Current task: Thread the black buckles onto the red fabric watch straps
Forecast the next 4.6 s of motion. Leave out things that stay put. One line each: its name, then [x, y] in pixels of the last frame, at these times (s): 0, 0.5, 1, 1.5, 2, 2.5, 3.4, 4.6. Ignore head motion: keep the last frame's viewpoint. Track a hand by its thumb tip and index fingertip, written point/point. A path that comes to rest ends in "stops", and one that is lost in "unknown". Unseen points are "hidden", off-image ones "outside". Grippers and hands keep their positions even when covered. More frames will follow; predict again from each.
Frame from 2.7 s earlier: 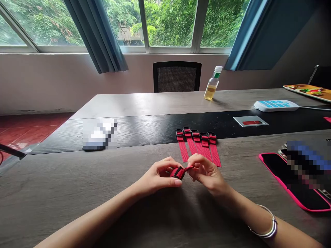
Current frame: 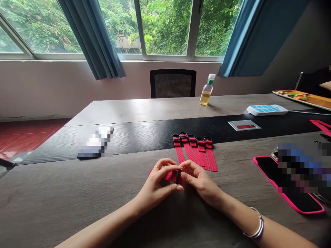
red fabric strap with black buckles: [172, 176] [174, 178] [178, 181] [179, 182] [178, 180] [179, 176] [172, 179] [173, 177]
left hand: [185, 188]/[183, 172] [180, 184]/[177, 186] [177, 176]/[178, 187] [176, 177]/[178, 183] [172, 174]/[173, 183] [171, 170]/[171, 179] [180, 185]/[182, 168] [178, 185]/[179, 166]
right hand: [181, 175]/[179, 171] [180, 177]/[179, 173] [178, 194]/[176, 174] [176, 194]/[174, 175] [176, 187]/[177, 176] [178, 182]/[179, 174] [179, 177]/[176, 173] [178, 188]/[178, 170]

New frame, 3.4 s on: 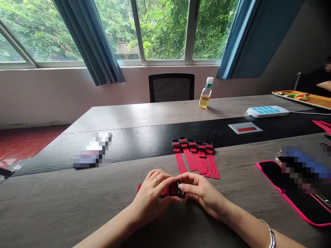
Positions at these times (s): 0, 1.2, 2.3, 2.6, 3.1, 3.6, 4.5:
red fabric strap with black buckles: [171, 189] [172, 187] [172, 192] [170, 196] [169, 197] [172, 192] [172, 184]
left hand: [180, 197]/[181, 177] [177, 196]/[178, 175] [173, 182]/[170, 202] [171, 189]/[172, 207] [173, 191]/[174, 205] [179, 198]/[179, 190] [179, 190]/[176, 179]
right hand: [178, 188]/[176, 182] [177, 201]/[178, 179] [176, 203]/[173, 186] [176, 203]/[171, 189] [176, 204]/[172, 192] [177, 197]/[176, 187] [177, 181]/[180, 176]

